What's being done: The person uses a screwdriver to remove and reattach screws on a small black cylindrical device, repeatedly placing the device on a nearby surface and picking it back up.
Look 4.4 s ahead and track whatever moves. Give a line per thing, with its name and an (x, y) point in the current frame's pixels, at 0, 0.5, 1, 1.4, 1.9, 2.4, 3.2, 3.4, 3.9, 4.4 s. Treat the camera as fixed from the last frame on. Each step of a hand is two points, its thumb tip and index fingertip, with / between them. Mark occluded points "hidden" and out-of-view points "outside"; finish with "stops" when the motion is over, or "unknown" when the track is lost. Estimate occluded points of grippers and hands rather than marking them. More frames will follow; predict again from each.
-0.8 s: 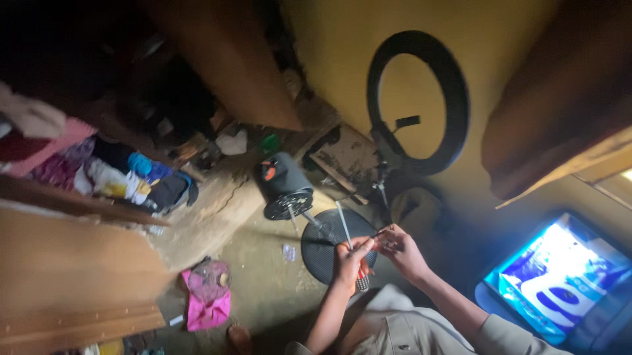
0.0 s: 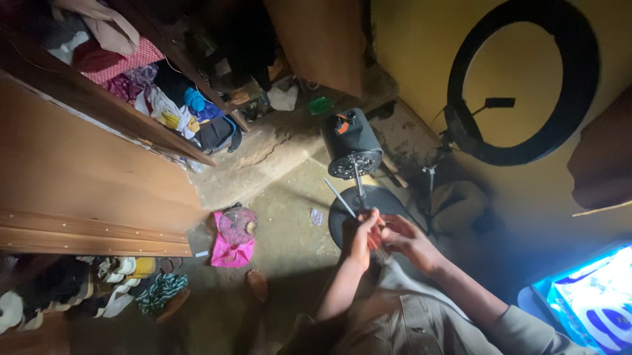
red-handled screwdriver: (359, 221) (373, 230) (381, 221) (385, 222) (387, 222) (378, 233) (386, 225) (386, 225) (386, 229) (390, 221)
left hand: (376, 212)/(378, 217) (324, 180)/(318, 173) (340, 179)/(338, 167) (341, 178)/(340, 169) (345, 179)/(343, 172) (341, 189)/(339, 182) (336, 171)/(326, 161) (342, 170)/(337, 165) stops
right hand: (385, 234)/(377, 220) (392, 260)/(383, 238) (397, 259)/(390, 233) (400, 256)/(394, 230) (405, 253)/(400, 229) (393, 259)/(384, 248) (399, 250)/(389, 238) (400, 251)/(389, 239) (396, 253)/(388, 240) (398, 251)/(390, 234)

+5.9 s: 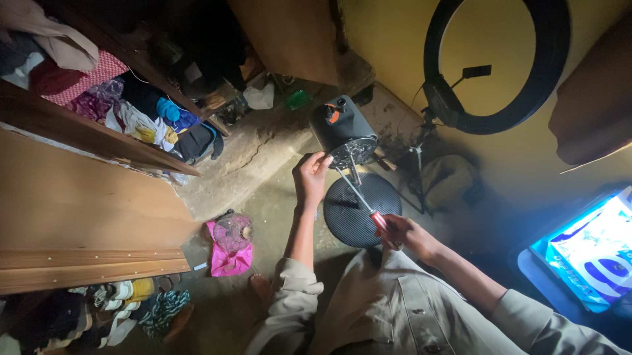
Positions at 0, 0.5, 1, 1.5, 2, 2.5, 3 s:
right hand: (382, 232)/(374, 225) (379, 231)/(371, 223) (378, 232)/(371, 224) (379, 230)/(371, 223) (374, 228)/(368, 228) (374, 227)/(372, 224) (375, 218)/(368, 225)

